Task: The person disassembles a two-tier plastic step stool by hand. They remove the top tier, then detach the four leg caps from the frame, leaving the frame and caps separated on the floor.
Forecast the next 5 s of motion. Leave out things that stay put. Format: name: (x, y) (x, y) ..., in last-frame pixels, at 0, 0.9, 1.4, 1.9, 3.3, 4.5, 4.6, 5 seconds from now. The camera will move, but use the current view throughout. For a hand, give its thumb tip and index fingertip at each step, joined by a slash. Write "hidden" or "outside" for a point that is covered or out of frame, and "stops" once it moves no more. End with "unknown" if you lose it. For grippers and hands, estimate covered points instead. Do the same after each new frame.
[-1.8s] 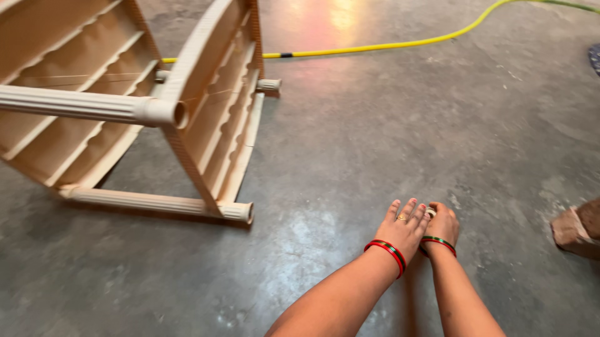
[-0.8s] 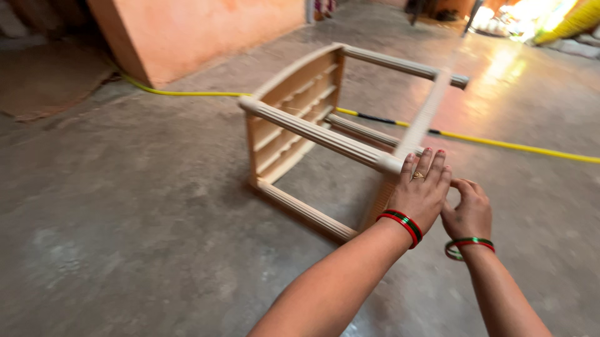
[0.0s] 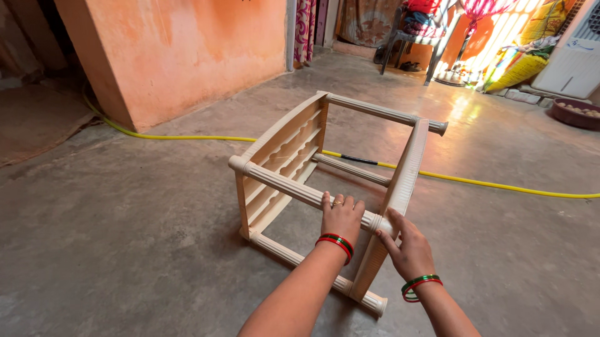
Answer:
beige two-tier plastic stool: (328, 187) (329, 191) (339, 193) (342, 187) (343, 192) (292, 205) (297, 205) (303, 203)
beige plastic leg cap: (438, 127) (438, 127) (438, 127) (438, 127) (459, 230) (464, 229) (467, 229) (471, 227)
left hand: (356, 213)/(357, 208) (405, 230)/(378, 212) (325, 185)/(326, 168) (353, 204)/(344, 183) (457, 219)/(450, 204) (454, 214)/(457, 203) stops
right hand: (379, 230)/(390, 207) (400, 223)/(398, 210) (377, 229)/(392, 196) (385, 195)/(377, 169) (466, 242)/(480, 225) (461, 240)/(470, 233) (458, 242)/(467, 241) (463, 229)/(478, 229)

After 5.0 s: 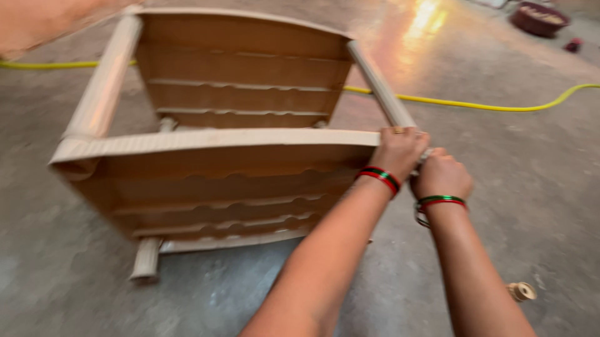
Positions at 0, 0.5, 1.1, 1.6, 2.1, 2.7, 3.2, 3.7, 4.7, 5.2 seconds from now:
beige two-tier plastic stool: (239, 140) (247, 136) (251, 139) (252, 133) (247, 133) (233, 132) (209, 171) (207, 172) (193, 172) (200, 166)
beige plastic leg cap: (425, 157) (423, 166) (418, 171) (417, 183) (419, 169) hidden hidden hidden hidden (406, 120)
left hand: (415, 145)/(419, 134) (411, 167)/(422, 139) (407, 167)/(414, 137) (410, 165)/(415, 137) (410, 165)/(415, 138) (412, 149)/(415, 128) (387, 123)/(385, 103) (386, 123)/(385, 105) (388, 130)/(384, 113) (389, 141)/(386, 115)
right hand: (419, 164)/(435, 163) (410, 171)/(417, 176) (412, 171)/(416, 179) (420, 164)/(414, 178) (415, 174)/(423, 182) (418, 159)/(430, 156) (397, 125)/(404, 121) (398, 121)/(404, 121) (405, 132)/(410, 134) (400, 149)/(406, 140)

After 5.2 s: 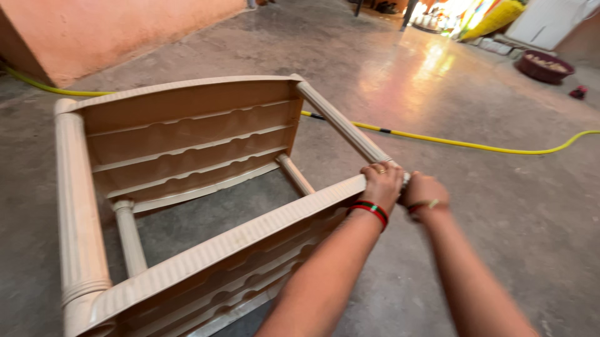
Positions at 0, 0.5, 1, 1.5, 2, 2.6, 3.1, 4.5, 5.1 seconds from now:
right hand: (404, 196)/(410, 187) (404, 198)/(410, 194) (400, 198)/(408, 196) (397, 204)/(402, 202) (403, 204)/(406, 203) (396, 203)/(401, 202) (402, 207)/(407, 203) (402, 202)/(416, 197) (415, 198)/(418, 197)

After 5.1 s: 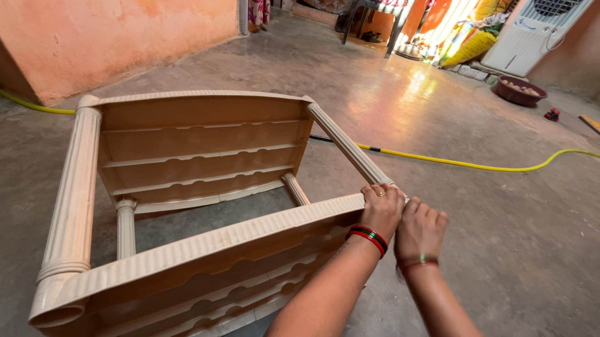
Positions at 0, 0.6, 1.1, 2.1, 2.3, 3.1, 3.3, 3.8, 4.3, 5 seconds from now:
right hand: (416, 212)/(418, 212) (413, 209)/(416, 208) (414, 208)/(420, 208) (395, 220)/(406, 220) (414, 206)/(418, 205) (398, 221)/(406, 221) (405, 220)/(415, 223) (401, 222)/(408, 221) (400, 217)/(408, 221) (413, 215)/(419, 211)

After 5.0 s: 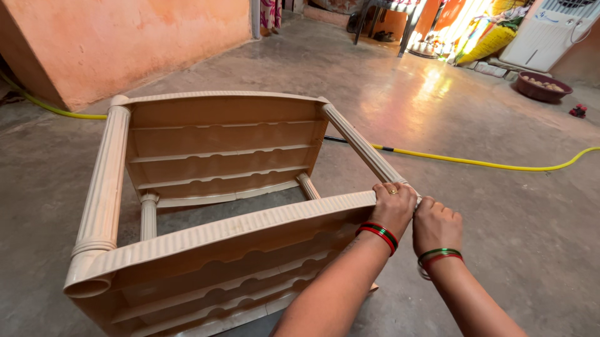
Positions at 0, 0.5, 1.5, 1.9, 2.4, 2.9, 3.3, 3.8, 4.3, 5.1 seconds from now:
beige two-tier plastic stool: (232, 211) (234, 214) (231, 207) (232, 210) (222, 212) (238, 198) stops
beige plastic leg cap: (418, 201) (420, 205) (415, 201) (417, 208) (437, 228) (548, 316) outside outside hidden hidden
left hand: (403, 204)/(404, 185) (404, 205)/(404, 185) (404, 202)/(403, 184) (403, 201)/(402, 184) (409, 206)/(412, 183) outside/(563, 326) outside outside outside (396, 248)/(402, 216)
right hand: (424, 217)/(430, 213) (420, 223)/(430, 219) (416, 217)/(426, 209) (410, 222)/(422, 223) (441, 217)/(426, 221) (539, 322)/(546, 306) outside outside outside (410, 244)/(425, 214)

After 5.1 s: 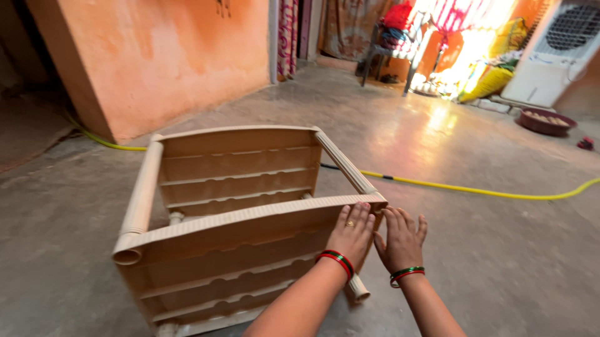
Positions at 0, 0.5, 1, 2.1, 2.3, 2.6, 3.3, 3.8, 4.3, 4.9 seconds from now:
beige two-tier plastic stool: (248, 220) (254, 218) (267, 219) (313, 202) (324, 186) (334, 179) (343, 189) (344, 191) (344, 188) (338, 194)
left hand: (366, 237)/(371, 212) (315, 201)/(316, 202) (315, 215)/(314, 216) (377, 294)/(362, 250) (368, 287)/(364, 248) (360, 279)/(366, 251) (358, 255)/(365, 245) (330, 209)/(331, 207) (332, 204)/(332, 203) (309, 197)/(311, 194)
right hand: (377, 234)/(387, 210) (340, 219)/(350, 197) (352, 206)/(369, 196) (378, 230)/(385, 227) (374, 236)/(387, 222) (374, 240)/(388, 229) (374, 233)/(396, 227) (380, 232)/(376, 227) (339, 233)/(346, 215) (319, 223)/(327, 212)

